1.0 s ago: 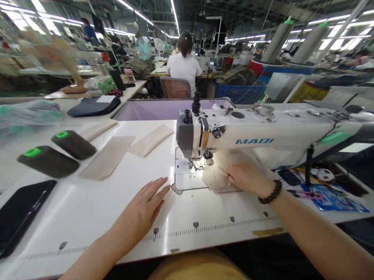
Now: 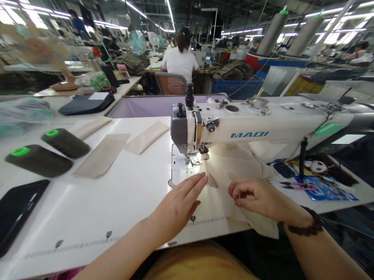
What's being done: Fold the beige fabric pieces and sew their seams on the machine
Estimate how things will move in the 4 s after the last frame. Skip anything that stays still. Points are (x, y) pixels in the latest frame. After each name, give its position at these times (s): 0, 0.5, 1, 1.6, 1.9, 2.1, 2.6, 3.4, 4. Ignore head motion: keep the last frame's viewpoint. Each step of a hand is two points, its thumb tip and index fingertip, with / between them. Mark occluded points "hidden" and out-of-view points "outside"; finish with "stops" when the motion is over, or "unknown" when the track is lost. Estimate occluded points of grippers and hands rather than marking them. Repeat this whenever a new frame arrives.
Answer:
beige fabric piece: (241, 194) (166, 199) (165, 191) (166, 195) (166, 197) stops
left hand: (196, 199)/(212, 180) (135, 209)/(141, 208) (132, 197)/(134, 190) (136, 199)/(140, 191) (139, 203)/(142, 193) (138, 205)/(141, 195) (138, 206)/(142, 195) (135, 202)/(139, 195) (138, 199)/(142, 195)
right hand: (235, 199)/(235, 206) (223, 253)/(206, 211) (192, 189)/(191, 183) (194, 195)/(189, 192) (196, 197)/(191, 196) (196, 196)/(192, 197) (197, 196)/(192, 194) (196, 200)/(194, 197) (190, 198)/(193, 199)

